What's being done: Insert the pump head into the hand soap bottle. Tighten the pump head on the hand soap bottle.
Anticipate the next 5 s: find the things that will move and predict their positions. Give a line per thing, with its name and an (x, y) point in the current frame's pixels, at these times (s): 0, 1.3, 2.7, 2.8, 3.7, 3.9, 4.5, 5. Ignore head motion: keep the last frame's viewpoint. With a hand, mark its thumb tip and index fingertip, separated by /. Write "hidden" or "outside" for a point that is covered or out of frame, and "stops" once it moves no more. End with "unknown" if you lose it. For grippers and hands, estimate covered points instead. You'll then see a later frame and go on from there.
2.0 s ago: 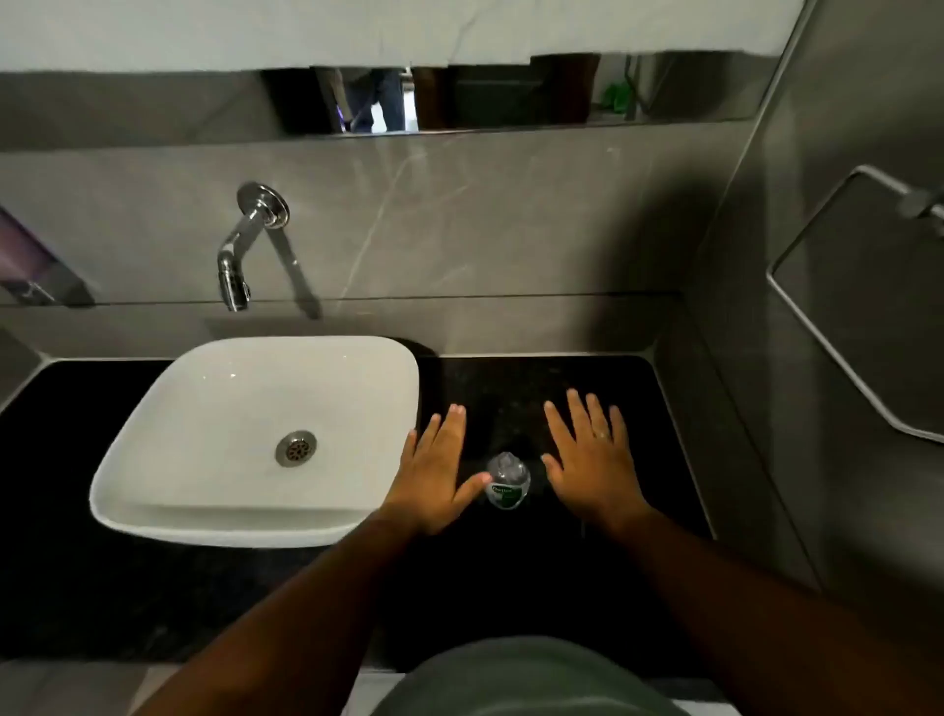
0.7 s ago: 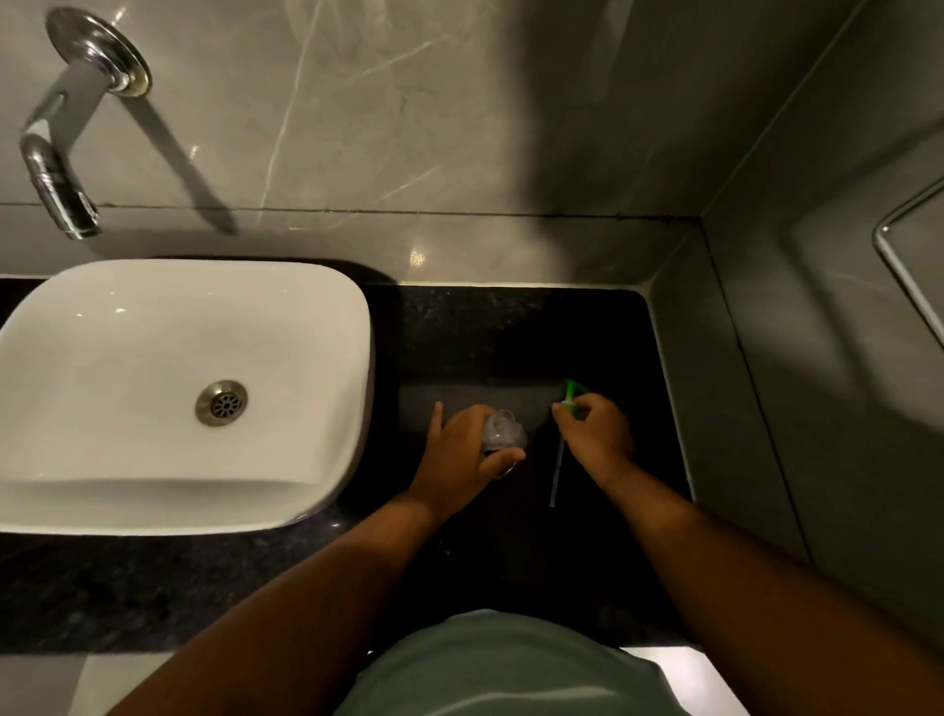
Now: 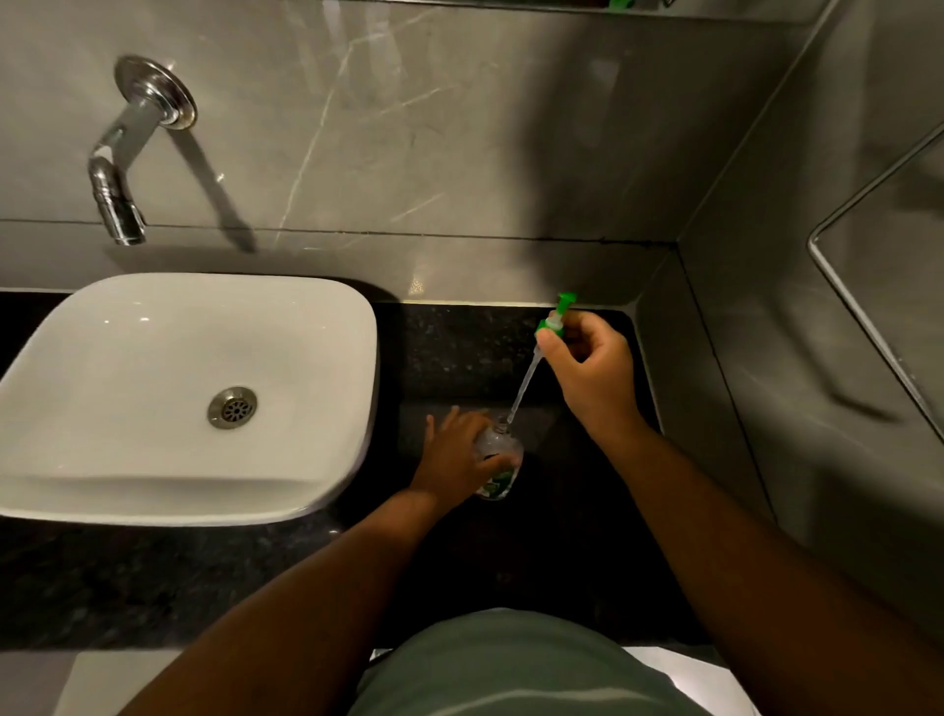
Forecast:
green pump head with tube: (555, 320) (508, 409) (513, 413) (507, 410) (503, 410) (510, 415) stops
right hand: (545, 330)/(551, 319) (501, 429)/(506, 404) (490, 431)/(512, 389) (491, 432)/(518, 382) (498, 436)/(511, 385) (483, 433)/(510, 387) (483, 433)/(502, 420) (483, 430)/(506, 387)

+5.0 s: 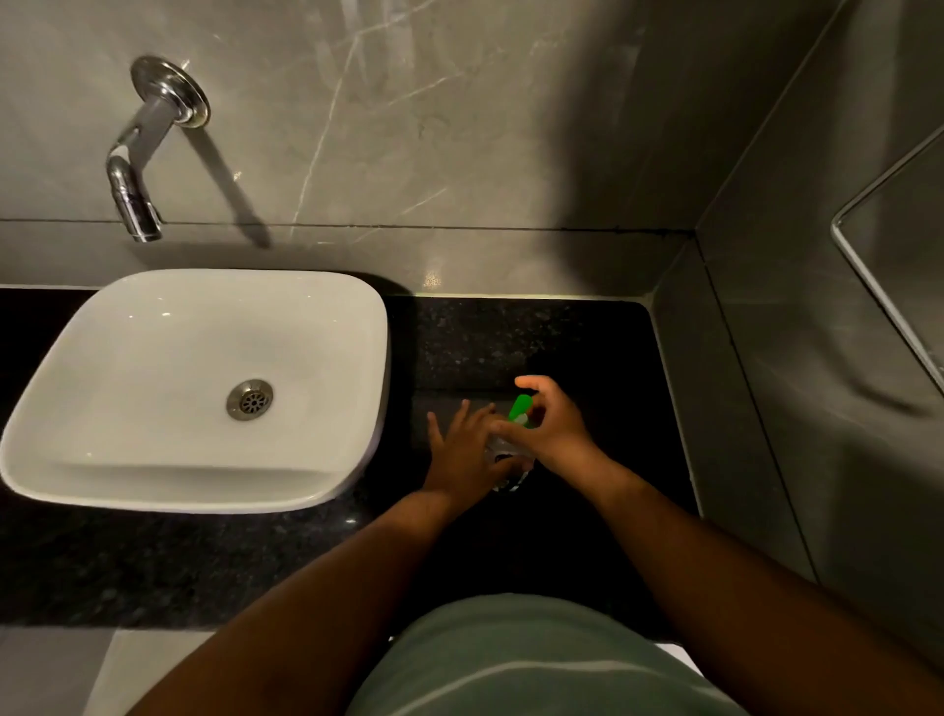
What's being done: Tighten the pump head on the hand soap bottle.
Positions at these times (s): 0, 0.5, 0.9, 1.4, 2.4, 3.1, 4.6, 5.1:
clear hand soap bottle: (510, 459) (506, 456) (504, 456) (505, 456) (501, 456) (512, 436) stops
green pump head with tube: (519, 410) (504, 403) (500, 403) (501, 403) (498, 403) (512, 413) (517, 426) (518, 426)
left hand: (525, 454)/(505, 413) (522, 447)/(498, 406) (520, 447)/(496, 403) (520, 447)/(499, 407) (507, 445)/(489, 413) (526, 441)/(504, 396) (515, 445)/(504, 416) (514, 446)/(502, 417)
right hand: (492, 423)/(516, 379) (507, 427)/(511, 381) (499, 424)/(502, 389) (495, 421)/(491, 406) (489, 416)/(498, 405) (522, 424)/(519, 408) (511, 422)/(519, 418) (507, 421)/(511, 415)

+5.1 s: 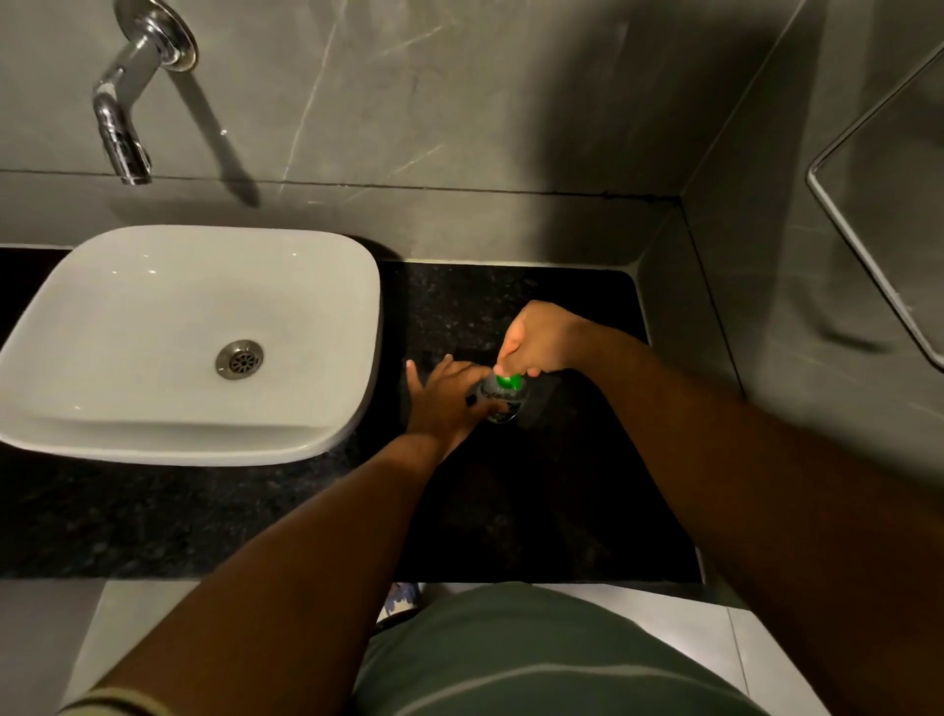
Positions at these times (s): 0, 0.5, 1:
left hand: (505, 401)/(493, 375) (504, 401)/(493, 376) (475, 432)/(457, 384)
right hand: (499, 371)/(503, 367) (493, 367)/(503, 366) (566, 376)/(562, 377)

